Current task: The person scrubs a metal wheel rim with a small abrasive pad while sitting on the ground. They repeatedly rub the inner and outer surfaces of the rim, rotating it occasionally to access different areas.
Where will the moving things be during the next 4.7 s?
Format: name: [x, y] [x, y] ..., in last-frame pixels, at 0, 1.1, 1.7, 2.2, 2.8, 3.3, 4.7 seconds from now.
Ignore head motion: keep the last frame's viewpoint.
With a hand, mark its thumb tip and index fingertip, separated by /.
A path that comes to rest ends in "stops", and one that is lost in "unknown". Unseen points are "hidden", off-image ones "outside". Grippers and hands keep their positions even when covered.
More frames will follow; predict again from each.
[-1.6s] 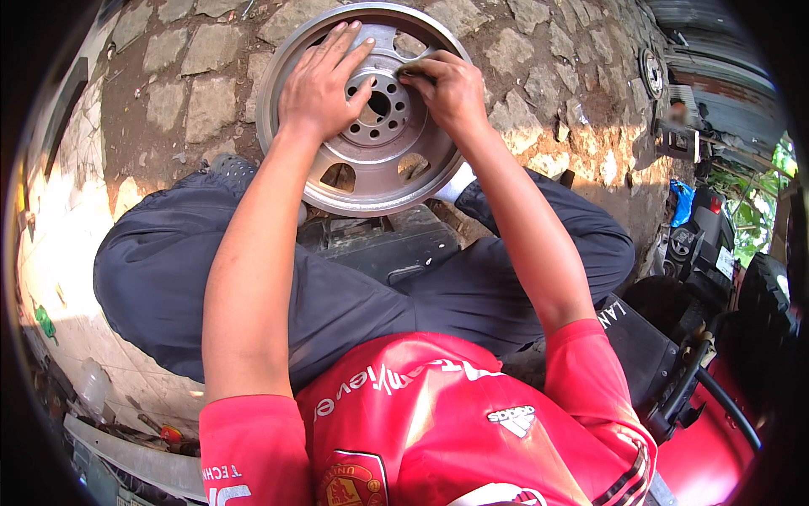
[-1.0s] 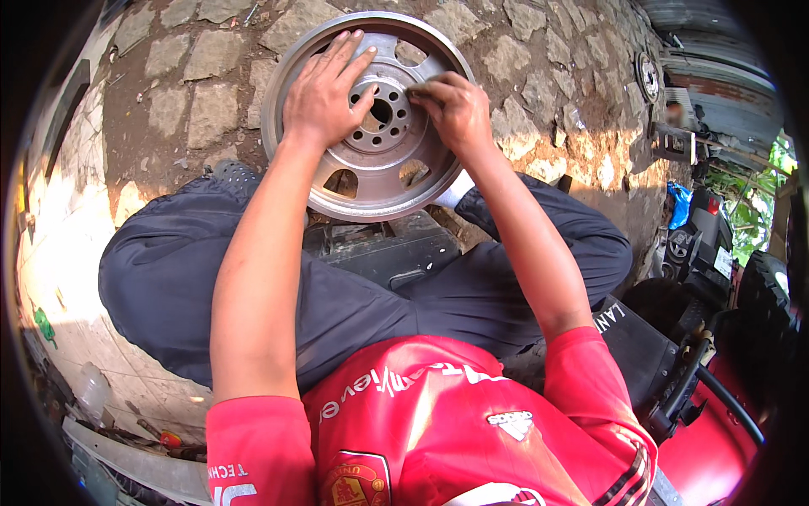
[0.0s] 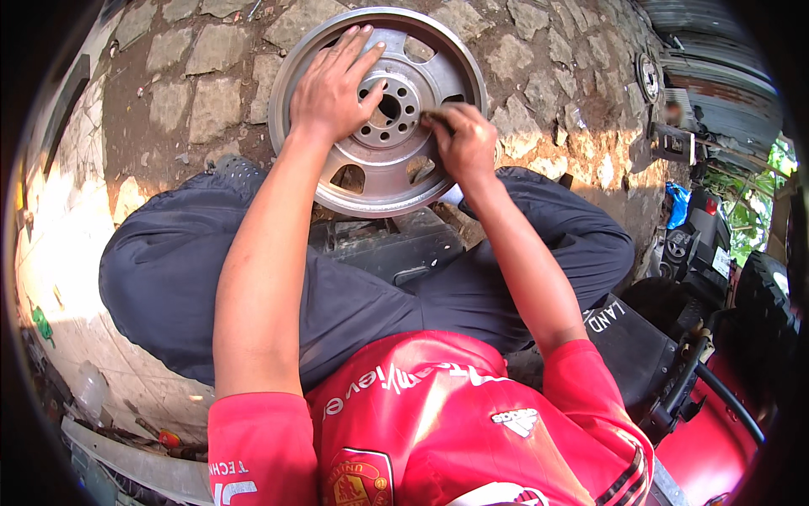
small brown abrasive pad: [426, 116] [427, 101] [424, 111] [423, 119] [420, 131] [420, 129] [416, 140]
right hand: [427, 121]/[429, 112] [428, 107]/[429, 99] [425, 115]/[424, 105] [425, 125]/[426, 115] [422, 131]/[425, 121] [424, 130]/[427, 121] [424, 141]/[427, 133]

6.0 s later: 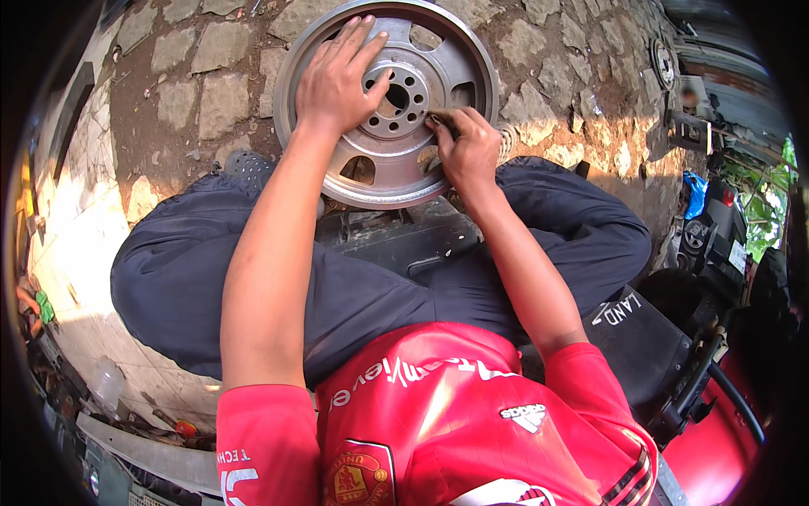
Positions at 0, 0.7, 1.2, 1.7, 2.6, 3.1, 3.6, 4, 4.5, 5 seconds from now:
round metal flywheel: [388, 101] [385, 101] [386, 101] [383, 104] [374, 98] [383, 92] [376, 85] [374, 86] [384, 91] [386, 91]
small brown abrasive pad: [431, 118] [432, 109] [431, 98] [423, 122] [473, 98] [477, 53] [488, 30] [458, 94] [429, 103] [436, 95]
left hand: [384, 69]/[386, 32] [380, 70]/[383, 33] [378, 70]/[383, 33] [372, 71]/[378, 35] [264, 114]/[277, 121] [287, 137]/[297, 135] [299, 145]/[312, 149] [264, 105]/[239, 98] [384, 65]/[375, 30] [387, 65]/[380, 31]
right hand: [436, 116]/[438, 107] [434, 107]/[435, 97] [433, 99]/[433, 88] [425, 126]/[427, 115] [470, 96]/[475, 92] [471, 51]/[474, 46] [482, 27]/[487, 22] [451, 96]/[460, 78] [427, 109]/[431, 100] [433, 102]/[435, 95]

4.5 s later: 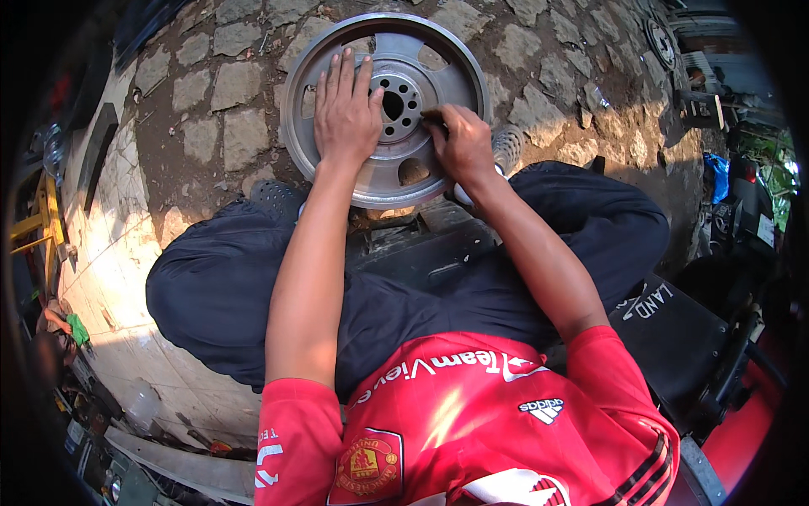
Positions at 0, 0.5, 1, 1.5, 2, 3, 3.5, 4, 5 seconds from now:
small brown abrasive pad: [430, 116] [434, 108] [433, 110] [428, 91] [431, 105] [432, 108] [407, 149] [408, 143] [430, 125]
left hand: [382, 86]/[369, 55] [385, 87]/[374, 56] [383, 84]/[373, 53] [383, 85]/[374, 53] [383, 88]/[374, 56] [382, 92]/[374, 61] [376, 80]/[372, 55] [313, 82]/[290, 92] [309, 93]/[285, 113]
right hand: [428, 122]/[430, 114] [433, 115]/[433, 108] [432, 113]/[433, 106] [430, 94]/[429, 88] [434, 110]/[430, 105] [432, 111]/[433, 103] [410, 147]/[413, 139] [411, 146]/[416, 139] [423, 129]/[429, 126]

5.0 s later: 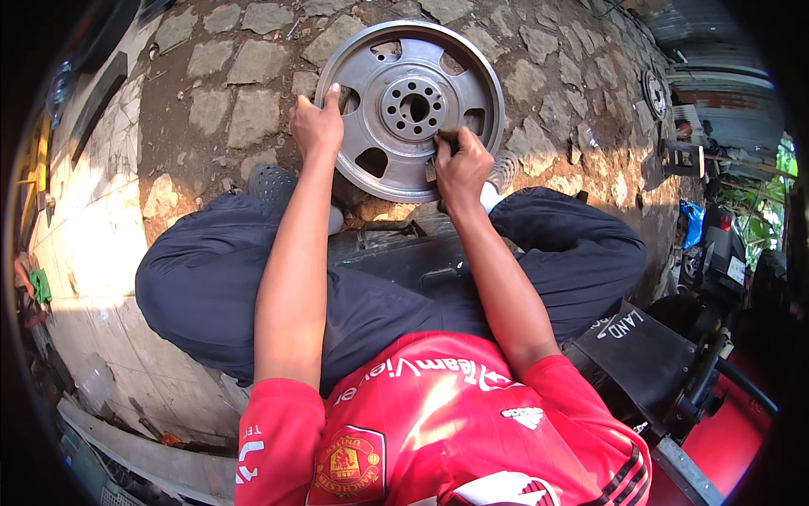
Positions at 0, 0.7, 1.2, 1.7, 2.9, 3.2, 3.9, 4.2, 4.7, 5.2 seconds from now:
small brown abrasive pad: [444, 135] [476, 132] [473, 132] [468, 107] [444, 132] [442, 134] [442, 124] [441, 126] [444, 107] [421, 155]
left hand: [333, 84]/[302, 100] [338, 73]/[301, 82] [315, 113]/[289, 129] [334, 96]/[305, 77] unknown
right hand: [436, 138]/[442, 136] [472, 133]/[481, 131] [471, 134]/[479, 127] [464, 109]/[471, 100] [443, 135]/[444, 129] [442, 132]/[443, 127] [441, 128]/[443, 123] [441, 127]/[442, 122] [443, 119]/[445, 114] [427, 151]/[431, 148]

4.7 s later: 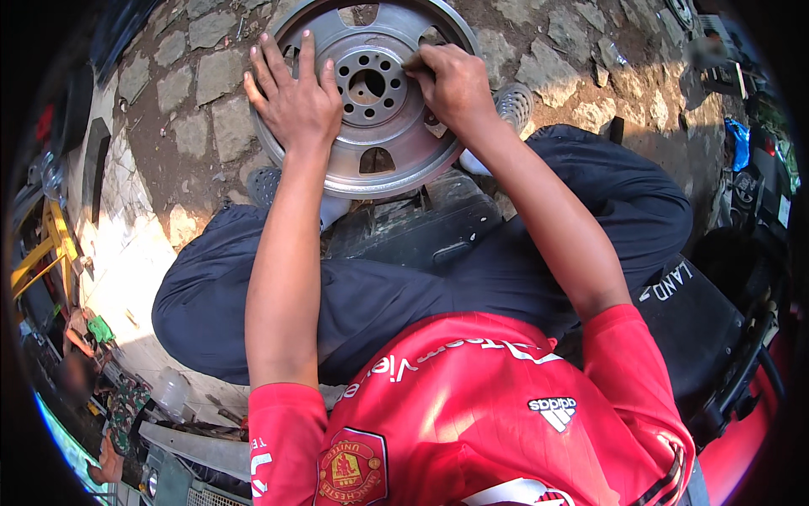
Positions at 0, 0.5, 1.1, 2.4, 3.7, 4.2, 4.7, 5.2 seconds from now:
round metal flywheel: [365, 89] [374, 87] [381, 78] [360, 88] [364, 113] [367, 92] [388, 80] [367, 88]
small brown abrasive pad: [412, 66] [402, 128] [421, 104] [296, 161] hidden hidden hidden [327, 143]
wooden-handled wire brush: hidden hidden hidden [466, 48] [466, 48] [514, 74] [456, 102] [485, 105]
left hand: [329, 62]/[312, 32] [334, 60]/[314, 31] [338, 55]/[319, 27] [283, 147]/[290, 141] [274, 145]/[269, 151] [275, 135]/[273, 142] [276, 130]/[284, 128] [341, 146]/[305, 99]
right hand: [416, 79]/[415, 73] [407, 122]/[410, 118] [414, 110]/[421, 106] [495, 53]/[494, 47] [449, 74]/[458, 63] [518, 57]/[501, 63] [469, 140]/[484, 97] [506, 104]/[507, 73]

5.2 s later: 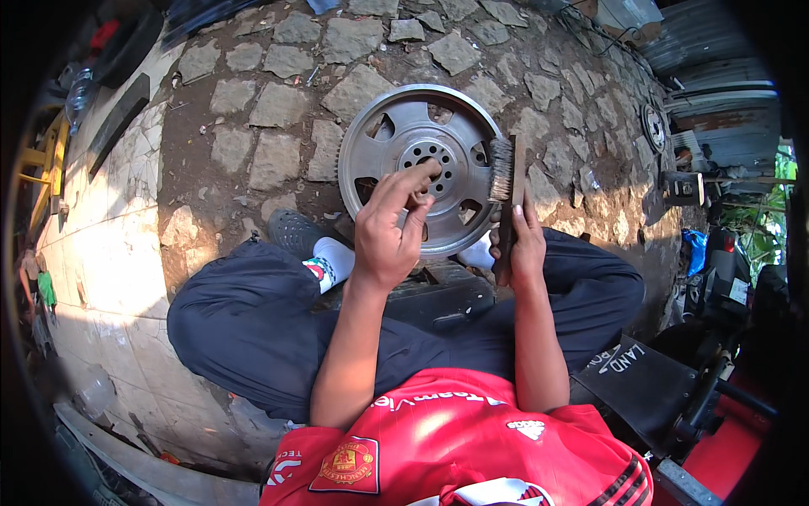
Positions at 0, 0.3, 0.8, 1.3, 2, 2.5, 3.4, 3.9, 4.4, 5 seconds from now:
small brown abrasive pad: [421, 192] [449, 214] [457, 220] [458, 209] [462, 228] [453, 229] [453, 222] [470, 202] [465, 192] [469, 180]
wooden-handled wire brush: [509, 202] [535, 203] [498, 214] hidden hidden hidden hidden hidden hidden hidden
left hand: [425, 199]/[424, 155] [451, 228]/[460, 185] [462, 234]/[470, 194] [451, 220]/[461, 205] [450, 218]/[450, 208] [441, 214]/[445, 208] [445, 220]/[448, 203] [423, 199]/[412, 168] [343, 174]/[321, 158] [343, 175]/[328, 167]
right hand: [518, 206]/[521, 184] [540, 199]/[540, 190] [485, 216]/[498, 208] [488, 208]/[499, 193] [468, 217]/[462, 207] [464, 229]/[456, 216] [454, 222]/[445, 199] [468, 208]/[467, 198] [462, 195]/[467, 187] [466, 180]/[471, 172]

